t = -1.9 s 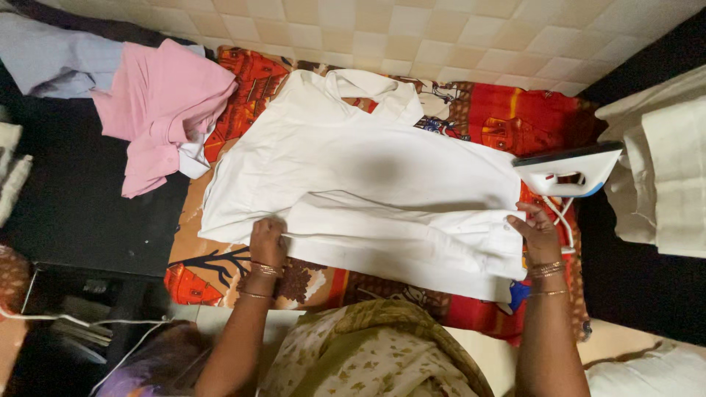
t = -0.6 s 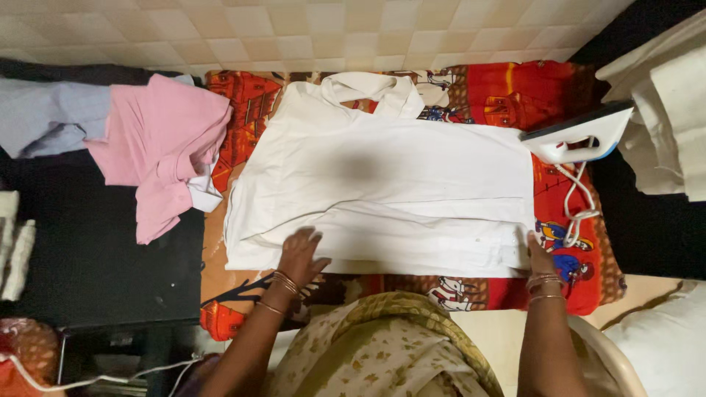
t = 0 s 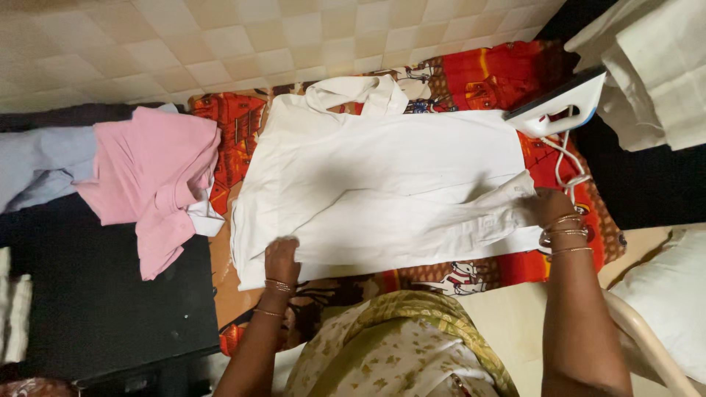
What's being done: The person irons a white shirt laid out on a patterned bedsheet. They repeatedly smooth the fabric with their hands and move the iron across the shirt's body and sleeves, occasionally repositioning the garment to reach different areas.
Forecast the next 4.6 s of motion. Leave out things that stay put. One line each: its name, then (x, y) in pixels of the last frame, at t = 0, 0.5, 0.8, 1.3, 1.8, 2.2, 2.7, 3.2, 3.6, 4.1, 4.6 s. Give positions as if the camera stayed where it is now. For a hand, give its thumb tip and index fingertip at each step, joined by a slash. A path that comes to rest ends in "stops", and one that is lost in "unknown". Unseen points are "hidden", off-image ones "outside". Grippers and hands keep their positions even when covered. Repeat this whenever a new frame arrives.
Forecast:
white and blue iron: (560, 107) (560, 107) (560, 107) (560, 107) (560, 107) (560, 107) (560, 107) (553, 106) (407, 215) (385, 233) (352, 231)
left hand: (293, 257)/(296, 241) (289, 267)/(291, 250) (287, 270)/(288, 253) (293, 276)/(289, 263) (386, 250)/(384, 228) (338, 219)/(319, 196) (332, 237)/(309, 216) (335, 245)/(314, 224) (334, 243)/(314, 221) (284, 247)/(264, 229) (284, 249)/(263, 231)
right hand: (521, 198)/(533, 199) (525, 192)/(535, 190) (509, 209)/(515, 210) (517, 212)/(524, 214) (428, 219)/(440, 199) (476, 214)/(489, 193) (569, 127)/(606, 116) (551, 113)/(572, 108) (407, 220)/(410, 192) (405, 250)/(383, 221) (372, 236)/(340, 221)

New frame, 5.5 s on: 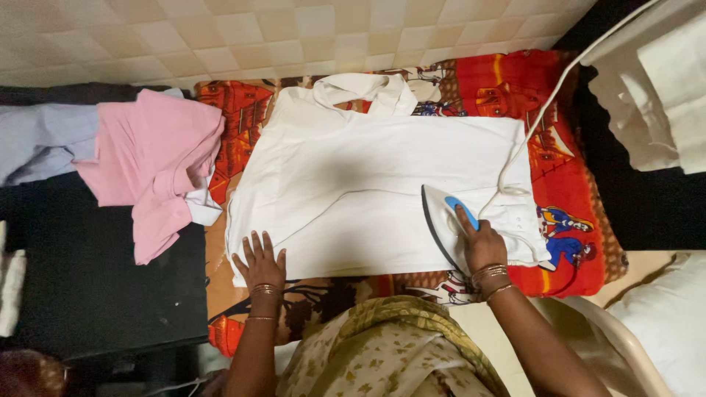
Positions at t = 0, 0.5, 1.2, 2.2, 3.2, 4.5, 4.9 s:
white and blue iron: (450, 225) (478, 225) (462, 227) (447, 208) (446, 147) (558, 55) (552, 70)
left hand: (283, 251)/(263, 232) (281, 249)/(260, 231) (291, 243)/(273, 223) (362, 247)/(341, 224) stops
right hand: (470, 237)/(456, 206) (499, 238)/(489, 205) (488, 243)/(470, 211) (474, 210)/(449, 189) (470, 145)/(446, 121) (554, 78)/(576, 59) (538, 91)/(557, 69)

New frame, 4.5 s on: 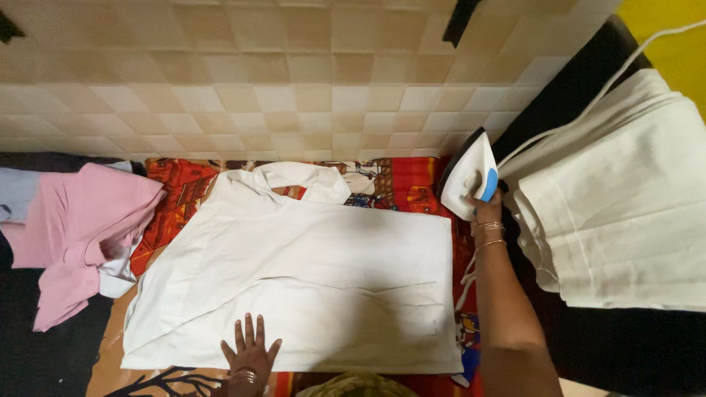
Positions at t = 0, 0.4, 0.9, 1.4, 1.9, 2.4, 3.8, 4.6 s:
white shirt: (298, 281) (298, 281) (298, 281) (298, 281) (291, 289) (283, 284) (291, 314) (294, 322)
right hand: (466, 195)/(483, 181) (454, 204)/(471, 187) (428, 228)/(436, 221) (459, 247)/(460, 237) (397, 231)/(401, 218) (405, 261)/(402, 255) (427, 317)/(422, 308) (452, 296)/(457, 293)

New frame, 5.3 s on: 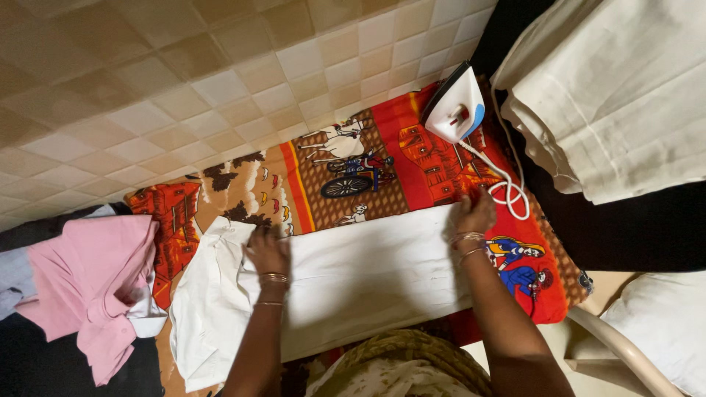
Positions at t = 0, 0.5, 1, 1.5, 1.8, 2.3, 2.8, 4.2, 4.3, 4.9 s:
white shirt: (325, 287) (328, 286) (340, 284) (325, 280) stops
white and blue iron: (456, 106) (456, 106) (456, 106) (456, 106) (456, 106) (457, 105) (378, 215) (447, 224) (450, 216) (341, 265)
left hand: (288, 239)/(271, 226) (305, 268)/(283, 250) (270, 286)/(243, 273) (253, 291)/(217, 289) (310, 302)/(285, 281) (314, 295)/(288, 276) (312, 292)/(285, 275) (309, 299)/(284, 278) stops
right hand: (466, 191)/(480, 187) (432, 225)/(447, 206) (396, 280)/(403, 252) (423, 246)/(426, 228) (465, 155)/(488, 136) (451, 120)/(463, 99) (391, 224)/(382, 201) (464, 230)/(461, 200) (468, 221)/(464, 191) (366, 263)/(335, 245)

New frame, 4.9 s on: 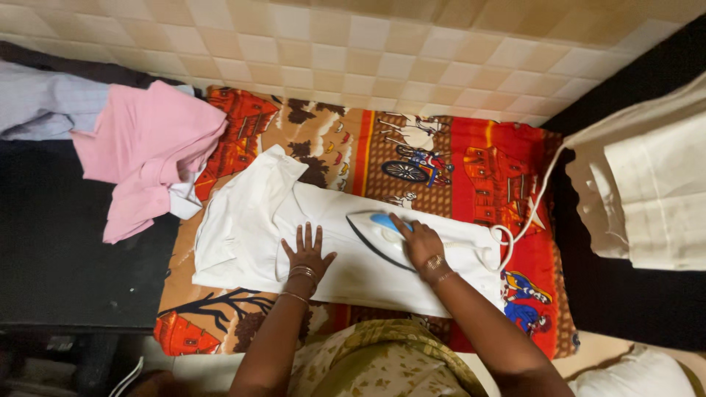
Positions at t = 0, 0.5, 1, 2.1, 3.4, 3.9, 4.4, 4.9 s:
white and blue iron: (383, 235) (368, 220) (447, 238) (519, 212) (530, 174) stops
left hand: (335, 253)/(319, 225) (334, 253)/(318, 226) (334, 254)/(317, 226) (336, 252)/(318, 228) (339, 249)/(319, 223) (325, 219)/(316, 206) (315, 193)/(291, 183) (327, 192)/(297, 177)
right hand: (409, 241)/(393, 214) (397, 224)/(381, 199) (467, 246)/(466, 217) (527, 223)/(541, 196) (516, 189)/(536, 174) (524, 211)/(540, 205) (477, 283)/(484, 269) (441, 263)/(439, 254)

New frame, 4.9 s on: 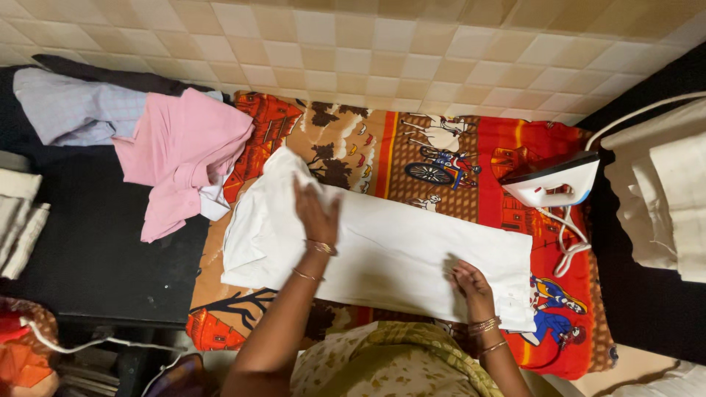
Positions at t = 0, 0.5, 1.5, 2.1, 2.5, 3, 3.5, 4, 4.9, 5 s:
white shirt: (373, 246) (368, 245) (372, 248) (365, 251) (382, 259) (378, 257) (374, 256) (371, 261) (378, 254) (378, 254)
left hand: (342, 198)/(314, 182) (359, 224)/(361, 212) (290, 206)/(295, 202) (288, 213)/(285, 207) (272, 199)/(271, 194) (355, 273)/(343, 238) (310, 221)/(286, 204) (386, 272)/(379, 240) (375, 278)/(359, 252) (375, 278)/(358, 252)
right hand: (461, 272)/(460, 262) (473, 256)/(470, 262) (509, 271)/(499, 269) (501, 265)/(503, 262) (532, 275)/(530, 272) (516, 267)/(519, 273) (523, 269)/(535, 259) (441, 277)/(449, 251) (557, 189)/(572, 183) (551, 192)/(567, 184)

